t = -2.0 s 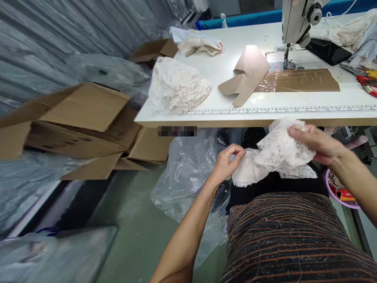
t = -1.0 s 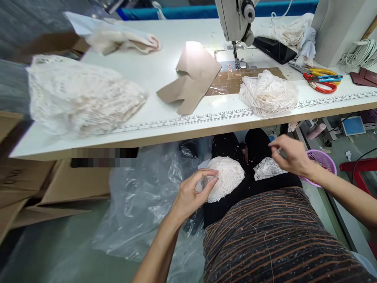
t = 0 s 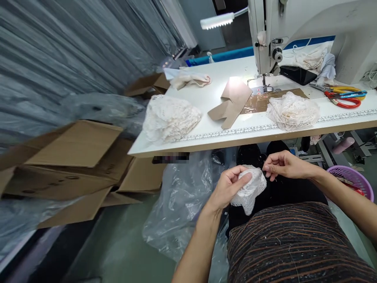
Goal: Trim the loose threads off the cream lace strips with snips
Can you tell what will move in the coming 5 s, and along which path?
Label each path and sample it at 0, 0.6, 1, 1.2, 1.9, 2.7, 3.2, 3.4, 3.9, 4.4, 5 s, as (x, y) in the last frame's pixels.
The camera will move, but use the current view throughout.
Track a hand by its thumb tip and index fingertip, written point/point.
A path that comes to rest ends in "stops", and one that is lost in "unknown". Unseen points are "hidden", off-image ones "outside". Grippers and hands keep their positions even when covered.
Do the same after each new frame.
single cream lace piece: (250, 189) (246, 188) (242, 184) (242, 183) (243, 181) (223, 190) (219, 188) (218, 188) (248, 197) (248, 195) hidden
left hand: (253, 175)/(252, 178) (244, 172)/(242, 177) (240, 170)/(238, 174) (237, 169)/(235, 174) (231, 161)/(232, 167) (224, 161)/(225, 167) (220, 161)/(220, 169) (222, 161)/(222, 167) (257, 191)/(258, 191) (240, 193)/(239, 181) (236, 174)/(232, 174)
right hand: (261, 170)/(265, 174) (251, 164)/(254, 172) (242, 175)/(249, 175) (249, 167)/(258, 170) (271, 153)/(274, 161) (233, 198)/(231, 186) (251, 188)/(256, 189) (270, 188)/(273, 188) (247, 204)/(236, 184) (258, 181)/(263, 182) (284, 146)/(280, 147)

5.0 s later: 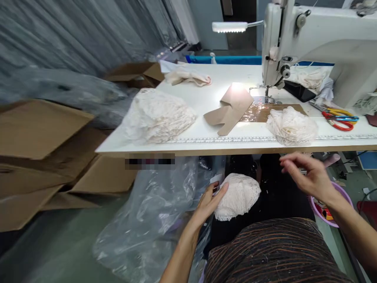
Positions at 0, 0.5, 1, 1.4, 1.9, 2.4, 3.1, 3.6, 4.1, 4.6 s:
stack of cream lace pieces: (292, 127) (290, 125) (243, 180) (239, 194) (243, 194) (240, 193) (231, 196) (160, 115) (164, 115) hidden
small stack of cream lace pieces: (238, 195) (240, 194) (226, 204) hidden hidden hidden hidden hidden hidden hidden
left hand: (227, 184)/(222, 183) (232, 189)/(227, 198) (207, 184)/(226, 188) (211, 181)/(228, 185) (240, 189)/(237, 188) unknown
right hand: (285, 161)/(280, 162) (295, 124)/(304, 127) (235, 178)/(243, 172) (241, 184)/(245, 178) (245, 188)/(244, 178) (251, 182)/(248, 170) (232, 184)/(227, 171) (83, 71)/(117, 83) (112, 70)/(132, 75) (174, 116)/(186, 116)

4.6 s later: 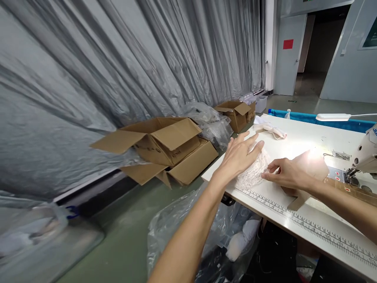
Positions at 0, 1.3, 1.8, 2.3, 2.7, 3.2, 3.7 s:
large pile of cream lace pieces: (252, 167) (247, 170) (243, 186) (240, 256) (227, 245) (277, 196) (289, 207)
tan fabric piece: (307, 167) (307, 167) (307, 167) (307, 167) (306, 181) (305, 198) (317, 204)
right hand: (261, 174)/(268, 175) (237, 151)/(240, 146) (253, 159)/(243, 170) (250, 221)/(258, 227) (312, 214)/(299, 196) (304, 233)/(300, 224) (313, 238)/(308, 243)

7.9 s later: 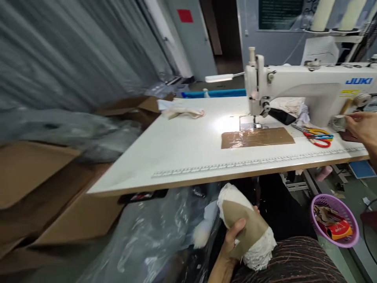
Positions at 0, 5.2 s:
large pile of cream lace pieces: (246, 226) (239, 208)
tan fabric piece: (246, 226) (260, 210)
pale elastic band: (340, 123) (257, 222)
left hand: (243, 219)/(250, 211) (251, 241)/(248, 210)
right hand: (346, 115)/(347, 116) (254, 231)/(252, 212)

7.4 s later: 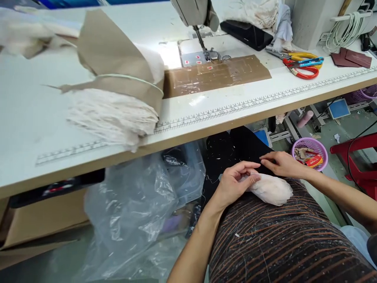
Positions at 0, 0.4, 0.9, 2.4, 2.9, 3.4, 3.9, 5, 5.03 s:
small white fabric bundle: (270, 189) (263, 193) (265, 195) (204, 207) (200, 192) (208, 200) (213, 204) (212, 212) (212, 212)
left hand: (262, 176)/(261, 168) (258, 176)/(261, 168) (262, 193)/(266, 185) (211, 196)/(213, 194) (205, 187)/(207, 191) (217, 190)/(221, 184) (210, 211)/(215, 208) (210, 201)/(211, 203) (212, 201)/(212, 203)
right hand: (256, 165)/(262, 172) (262, 179)/(262, 182) (259, 170)/(262, 173) (219, 186)/(209, 193) (222, 181)/(223, 185) (229, 189)/(225, 191) (222, 207)/(219, 205) (217, 200)/(228, 201) (218, 199)/(228, 199)

